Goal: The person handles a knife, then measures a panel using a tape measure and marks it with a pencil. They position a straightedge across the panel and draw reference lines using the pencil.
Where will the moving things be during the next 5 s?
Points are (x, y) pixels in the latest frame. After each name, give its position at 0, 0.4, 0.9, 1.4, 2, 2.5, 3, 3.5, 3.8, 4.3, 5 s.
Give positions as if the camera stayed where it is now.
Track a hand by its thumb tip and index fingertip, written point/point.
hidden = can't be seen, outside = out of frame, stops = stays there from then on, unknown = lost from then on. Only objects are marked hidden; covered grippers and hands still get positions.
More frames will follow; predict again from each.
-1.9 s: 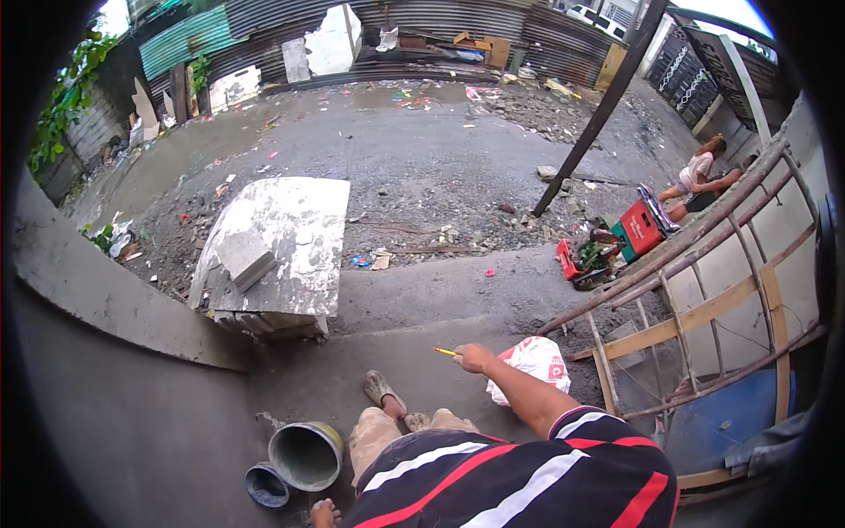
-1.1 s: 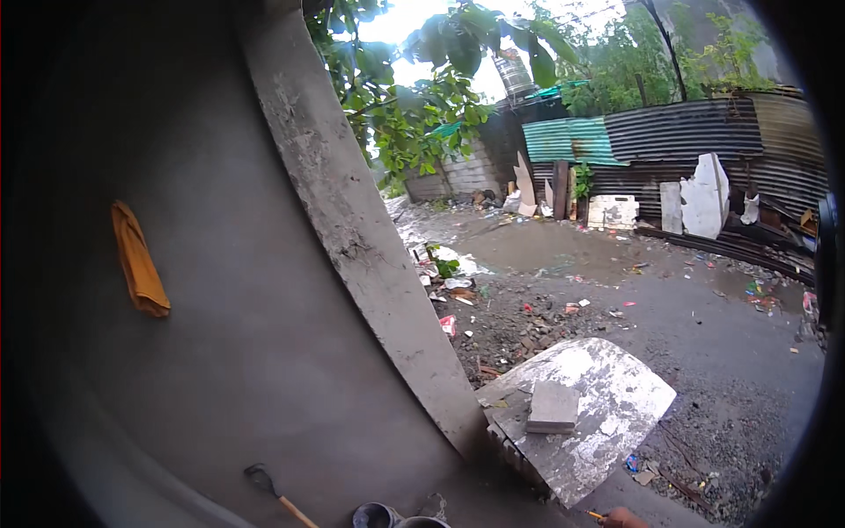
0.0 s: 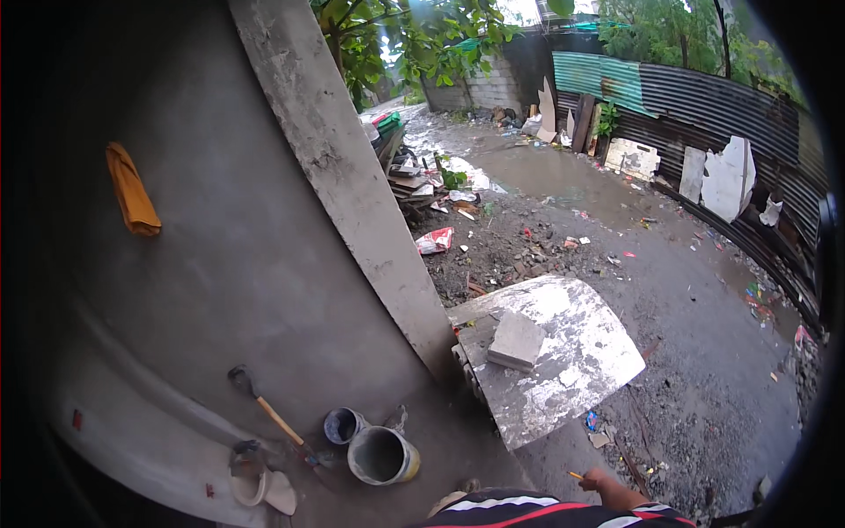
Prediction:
yellow pencil: (577, 477) (565, 471) (569, 463) (542, 451) (537, 466) (478, 477) (420, 481) (405, 488) (401, 480) (381, 492) (401, 482)
left hand: (413, 485)/(415, 483) (404, 499)/(406, 497) outside outside outside outside outside outside outside outside outside
right hand: (578, 485)/(580, 488) (567, 483)/(572, 483) (573, 472)/(579, 468) (548, 457)/(553, 459) (545, 471)/(550, 470) (541, 464)/(550, 464) (432, 480)/(431, 479) (406, 488)/(409, 489) (407, 480)/(408, 477) (391, 488)/(393, 485) (411, 478)/(414, 476)

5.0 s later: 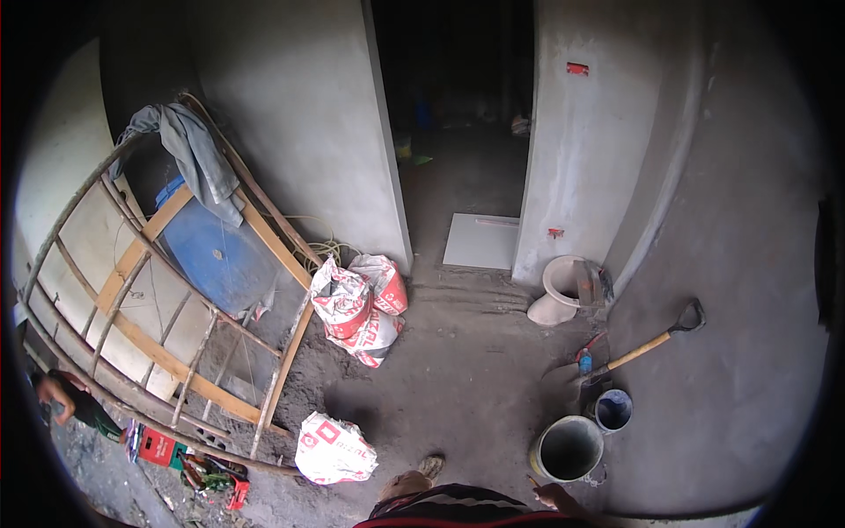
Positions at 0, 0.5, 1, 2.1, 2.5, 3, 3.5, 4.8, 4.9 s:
yellow pencil: (533, 482) (529, 469) (535, 484) (517, 391) (512, 303) (511, 268) (495, 214) (455, 150) (452, 143)
left hand: (418, 496)/(421, 494) (417, 502)/(420, 499) (395, 515)/(396, 512) (379, 356)/(380, 359) (385, 352)/(386, 356) (401, 258)/(396, 260) (401, 207)/(397, 205) (397, 174)/(397, 175) (392, 166)/(392, 168)
right hand: (533, 496)/(533, 495) (527, 485)/(530, 482) (538, 500)/(537, 495) (522, 398)/(523, 394) (517, 309)/(516, 309) (516, 269)/(514, 271) (498, 213)/(496, 219) (456, 148)/(460, 153) (452, 141)/(458, 147)

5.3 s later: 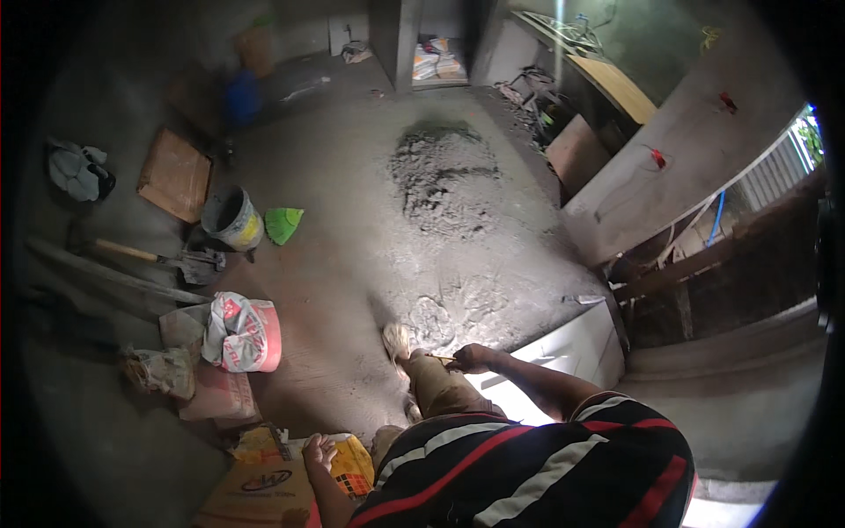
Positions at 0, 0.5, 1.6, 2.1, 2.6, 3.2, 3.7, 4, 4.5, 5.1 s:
yellow pencil: (444, 358) (397, 240) (410, 146) (429, 95) (433, 80) (459, 57) (517, 50) (548, 47) (576, 51) (583, 52)
left hand: (317, 433)/(321, 431) (297, 356)/(297, 358) (309, 130)/(309, 132) (330, 102)/(329, 106) (358, 70)/(357, 73) (440, 36)/(440, 40) (499, 34)/(499, 38) (538, 34)/(542, 37) (571, 49)/(582, 47) (574, 36)/(581, 42)
right hand: (447, 370)/(457, 367) (398, 247)/(412, 251) (417, 145)/(425, 155) (427, 92)/(432, 102) (431, 78)/(435, 85) (456, 54)/(458, 61) (513, 46)/(512, 52) (543, 44)/(540, 49) (571, 48)/(568, 51) (582, 50)/(577, 54)

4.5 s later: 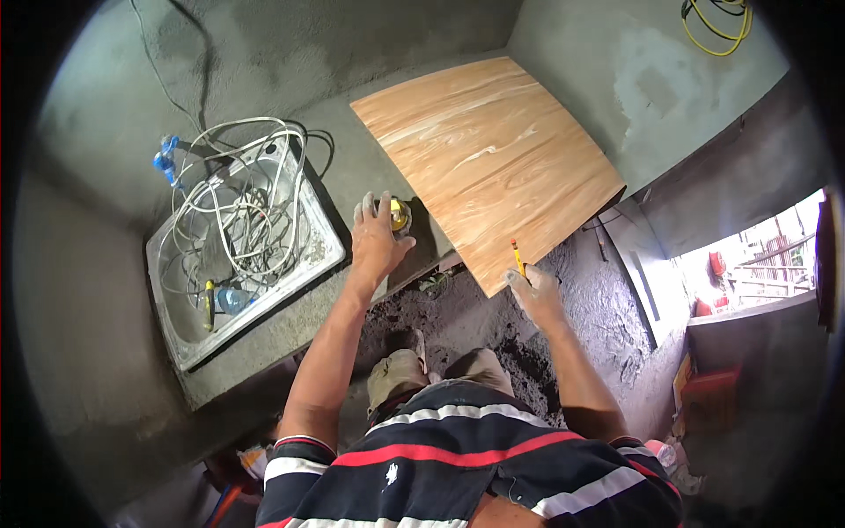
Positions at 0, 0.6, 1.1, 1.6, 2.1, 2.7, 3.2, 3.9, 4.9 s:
yellow pencil: (519, 261) (438, 206) (481, 189) (526, 164) (602, 161) (636, 175) (631, 178) (533, 240) (527, 243)
yellow and black tape measure: (396, 214) (409, 228) (459, 222) (464, 249) (460, 283) (457, 316) (465, 325) (471, 307) (468, 310)
left hand: (408, 241)/(387, 194) (421, 237)/(415, 204) (469, 209)/(466, 207) (483, 260)/(461, 230) (475, 288)/(466, 274) (490, 298)/(485, 278) (494, 310)/(486, 291) (485, 312)/(477, 299) (482, 315)/(473, 302)
right hand: (510, 275)/(511, 284) (449, 212)/(446, 230) (478, 211)/(474, 215) (519, 185)/(519, 185) (591, 168)/(590, 169) (627, 182)/(633, 192) (626, 181)/(629, 187) (517, 254)/(515, 251) (514, 259)/(515, 256)

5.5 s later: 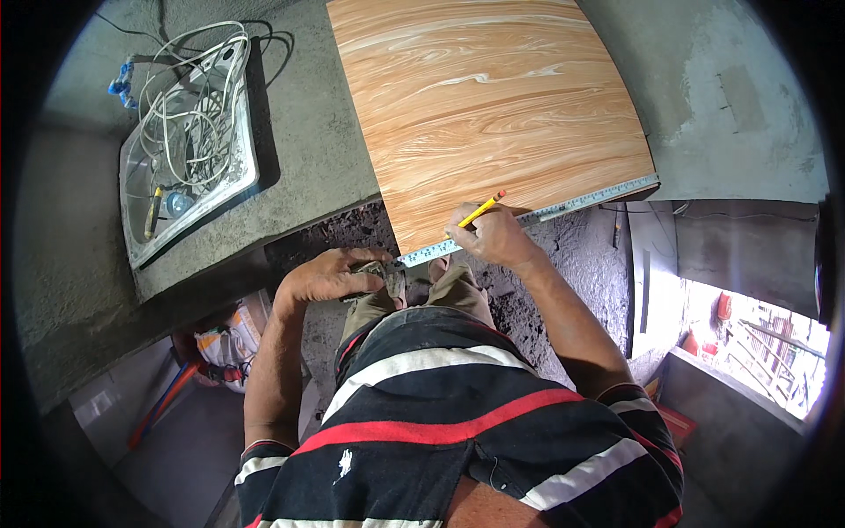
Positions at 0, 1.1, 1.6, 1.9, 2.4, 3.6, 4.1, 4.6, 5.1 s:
yellow pencil: (477, 213) (609, 135) (598, 137) (570, 95) outside outside outside outside (484, 8)
yellow and black tape measure: (375, 271) (326, 85) (325, 29) (316, 21) (323, 15) (320, 16) (321, 17) (327, 13) (348, 78)
left hand: (378, 286)/(386, 263) (332, 95)/(338, 88) (328, 36)/(334, 26) (324, 27)/(322, 16) (328, 26)/(325, 7) (329, 21)/(326, 8) (329, 21)/(323, 12) (333, 19)/(330, 8) (359, 85)/(363, 69)
right hand: (452, 228)/(458, 224) (586, 128)/(580, 135) (572, 129)/(567, 137) (544, 93)/(541, 100) outside outside outside outside (465, 13)/(462, 4)

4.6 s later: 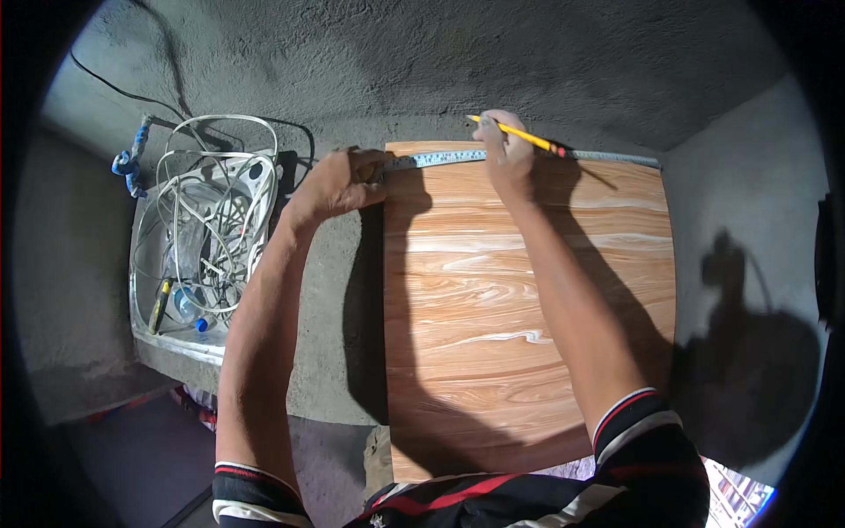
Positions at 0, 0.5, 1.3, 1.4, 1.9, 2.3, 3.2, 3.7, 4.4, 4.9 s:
yellow pencil: (518, 133) (569, 265) (602, 354) (596, 350) (612, 297) (606, 295) (663, 357) outside outside outside
yellow and black tape measure: (375, 170) (379, 310) (328, 315) (324, 317) (332, 322) stops
left hand: (380, 189)/(382, 159) (390, 347)/(401, 298) (346, 329)/(314, 299) (348, 332)/(315, 303) (571, 461)/(563, 429) (566, 481)/(561, 454) (343, 444)/(345, 438) (339, 422)/(342, 418) (307, 418)/(304, 416) (371, 449)/(368, 444)
right hand: (483, 121)/(481, 116) (544, 263)/(546, 249) (602, 347)/(616, 322) (601, 344)/(615, 319) (609, 268)/(588, 247) (602, 269)/(578, 248) (632, 375)/(589, 360) outside outside outside

